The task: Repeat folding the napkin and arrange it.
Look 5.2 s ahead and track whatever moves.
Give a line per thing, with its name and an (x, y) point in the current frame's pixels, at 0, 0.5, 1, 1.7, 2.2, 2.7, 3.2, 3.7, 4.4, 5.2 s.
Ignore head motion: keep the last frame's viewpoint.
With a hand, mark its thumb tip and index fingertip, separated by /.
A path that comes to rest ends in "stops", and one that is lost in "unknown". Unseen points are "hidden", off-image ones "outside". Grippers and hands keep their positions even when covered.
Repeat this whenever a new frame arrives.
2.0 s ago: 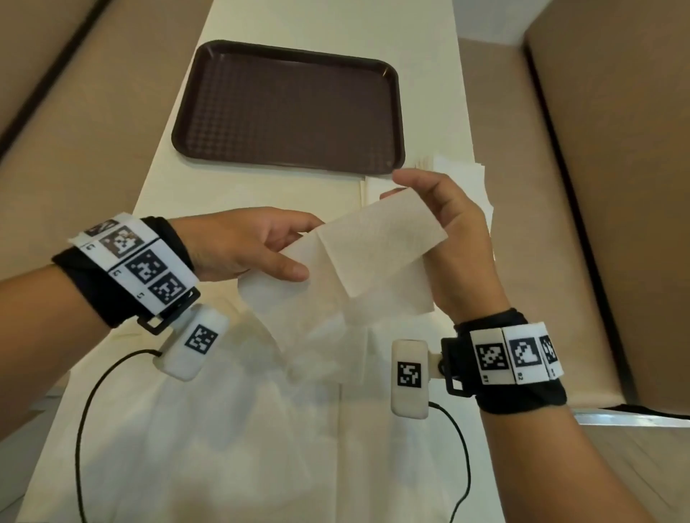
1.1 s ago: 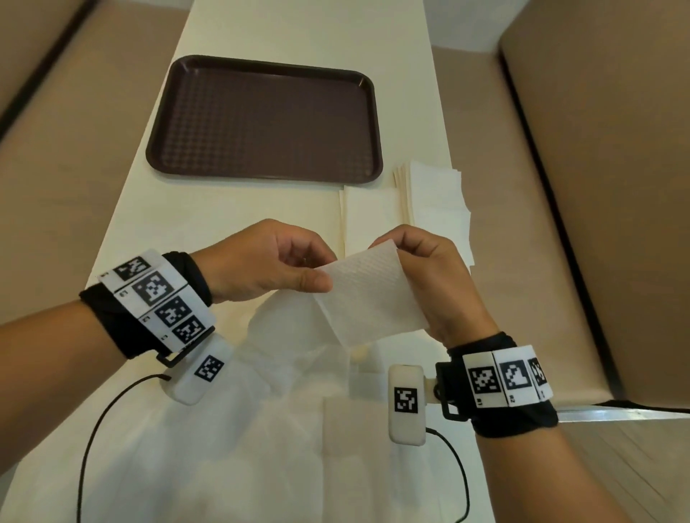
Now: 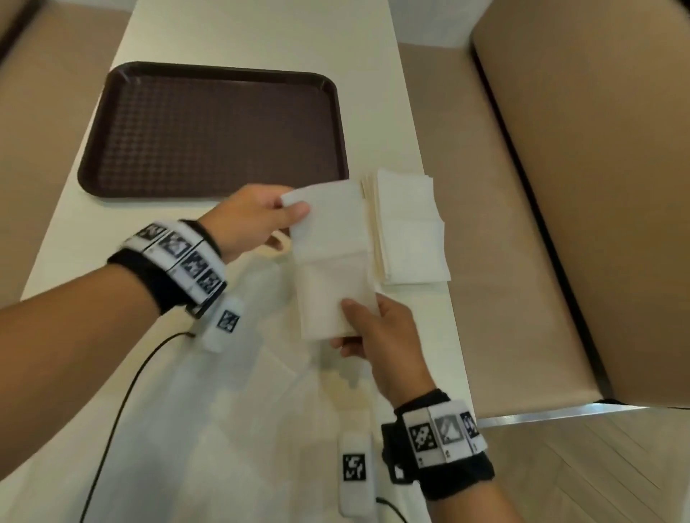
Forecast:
white paper napkin: (332, 259) (347, 252) (345, 254) (344, 254) (345, 255) (337, 251) stops
white paper napkin: hidden hidden hidden hidden hidden hidden hidden (266, 336) (230, 331) (283, 309)
left hand: (306, 206)/(312, 216) (292, 291)/(288, 254) (282, 282)/(287, 278) (320, 223)/(304, 206) (322, 236)/(315, 210) (314, 233)/(314, 207) (302, 230)/(300, 203) (276, 300)/(274, 292) (192, 294)/(209, 310) (301, 310)/(302, 297)
right hand: (348, 301)/(342, 304) (361, 284)/(358, 296) (356, 284)/(358, 299) (354, 283)/(359, 295) (355, 285)/(361, 291) (373, 298)/(389, 292) (370, 301)/(384, 290) (294, 329)/(319, 287) (281, 350)/(288, 332) (302, 299)/(305, 297)

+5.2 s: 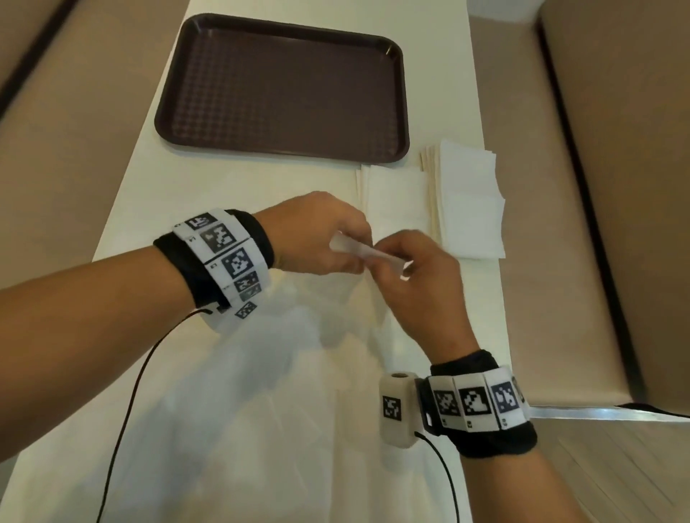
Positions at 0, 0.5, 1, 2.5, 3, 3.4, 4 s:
white paper napkin: (369, 253) (406, 211) (403, 216) (417, 190) (417, 190) hidden hidden
white paper napkin: hidden hidden hidden (374, 265) (407, 256) (434, 224) (404, 224)
left hand: (366, 265)/(367, 254) (384, 167)/(390, 175) (379, 186)/(368, 184) (357, 267)/(360, 265) (399, 235)/(425, 198) (413, 182)/(400, 191) (376, 203)/(371, 194)
right hand: (370, 253)/(375, 252) (406, 255)/(403, 263) (407, 249)/(413, 269) (415, 246)/(405, 240) (445, 208)/(435, 222) (500, 197)/(447, 194) (417, 263)/(412, 263)

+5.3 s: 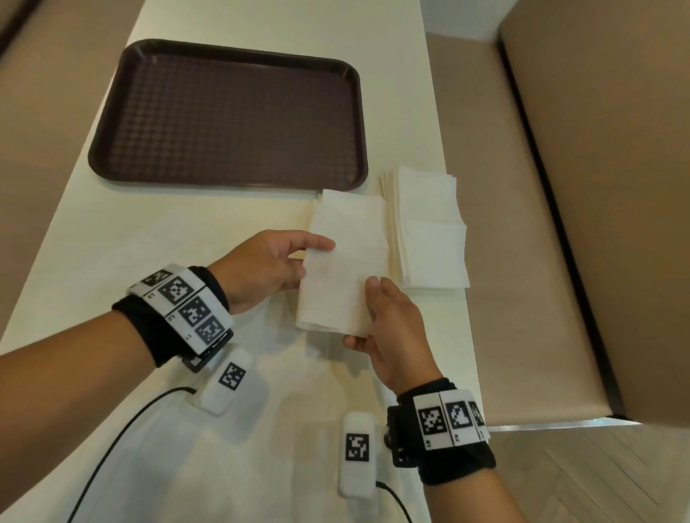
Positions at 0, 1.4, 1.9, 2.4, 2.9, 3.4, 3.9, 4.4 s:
white paper napkin: (345, 262) (359, 254) (350, 261) stops
white paper napkin: hidden hidden hidden (313, 493) (305, 500) (303, 514) (282, 495) (281, 490)
left hand: (303, 272)/(333, 250) (328, 218)/(342, 203) (326, 212)/(331, 201) (143, 444)/(164, 360) (139, 484)/(153, 365) (252, 469)/(262, 343) (210, 453)/(239, 378) (88, 433)/(116, 498)
right hand: (373, 276)/(350, 279) (373, 294)/(377, 309) (381, 290)/(395, 315) (356, 444)/(366, 404) (366, 428)/(372, 434) (355, 427)/(344, 405) outside/(416, 392) (405, 425)/(391, 486)

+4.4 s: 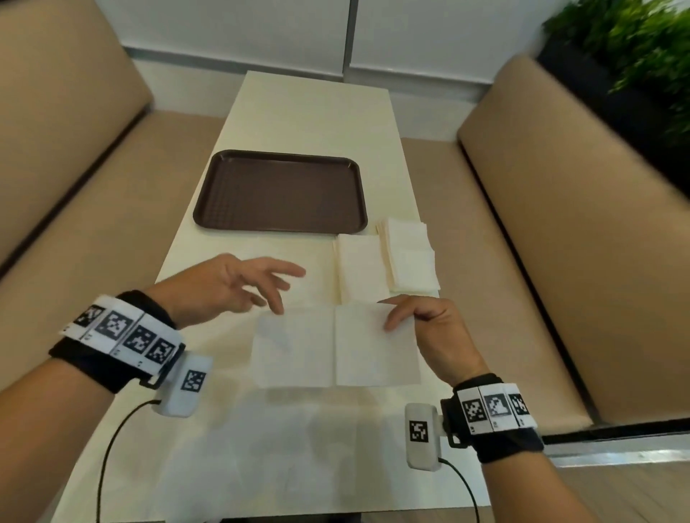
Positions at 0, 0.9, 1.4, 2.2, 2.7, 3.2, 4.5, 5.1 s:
white paper napkin: (335, 345) (370, 270) (366, 268) stops
left hand: (249, 311)/(277, 315) (344, 258)/(365, 249) (343, 256)/(352, 249) (239, 374)/(240, 334) (234, 387)/(235, 369) (236, 337)/(231, 319) (237, 334)/(230, 312) (236, 333)/(235, 305)
right hand: (396, 327)/(388, 330) (373, 299)/(370, 301) (376, 291)/(375, 308) (308, 373)/(336, 356) (296, 366)/(313, 361) (290, 312)/(305, 297) (294, 302)/(302, 308) (261, 301)/(270, 295)

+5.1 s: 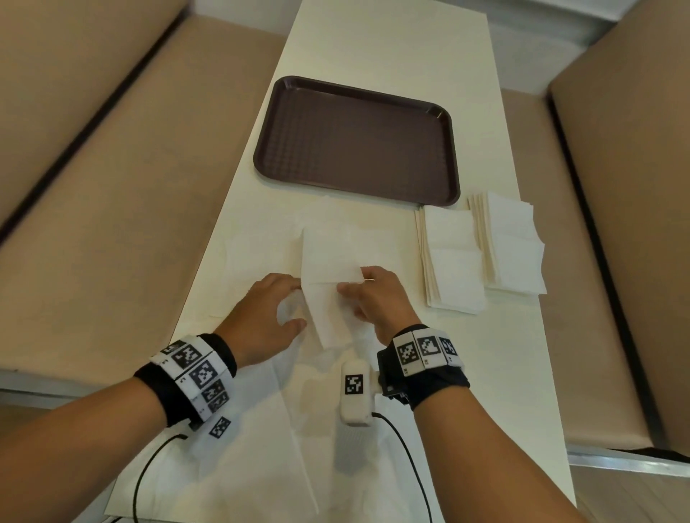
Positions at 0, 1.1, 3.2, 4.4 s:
white paper napkin: (330, 284) (418, 267) hidden hidden
left hand: (307, 320)/(305, 284) (366, 249)/(375, 245) unknown
right hand: (339, 284)/(347, 277) (402, 255)/(397, 248) unknown

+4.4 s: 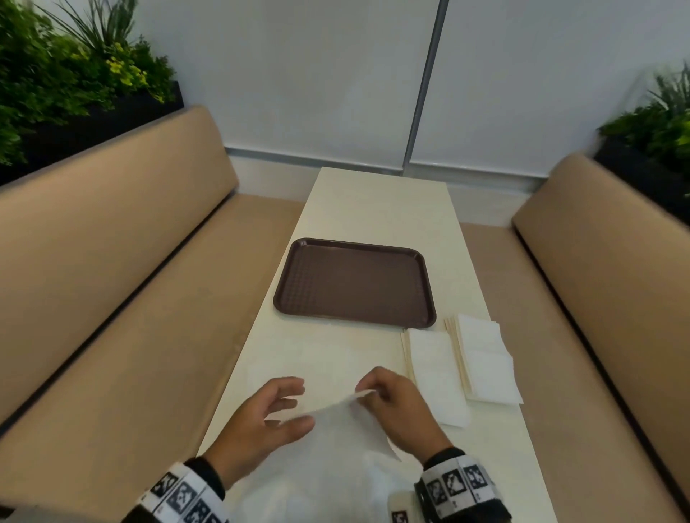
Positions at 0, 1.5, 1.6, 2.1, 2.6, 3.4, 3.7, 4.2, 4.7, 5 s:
white paper napkin: (329, 448) (389, 376) (399, 395) (440, 376) (434, 356) (436, 374) stops
left hand: (316, 423)/(305, 386) (352, 361)/(365, 350) (333, 389)/(365, 378) (421, 373)/(441, 370) (416, 339)/(435, 329) (421, 367)/(421, 347) (391, 361)/(381, 342) (291, 487)/(294, 426) (296, 440)/(266, 393) (292, 428)/(256, 395)
right hand: (366, 393)/(361, 398) (444, 361)/(425, 344) (455, 375)/(429, 369) (461, 335)/(453, 312) (447, 387)/(443, 391) (466, 402)/(466, 411) (467, 402)/(479, 407) (336, 462)/(363, 456) (335, 477)/(363, 444) (339, 489)/(336, 442)

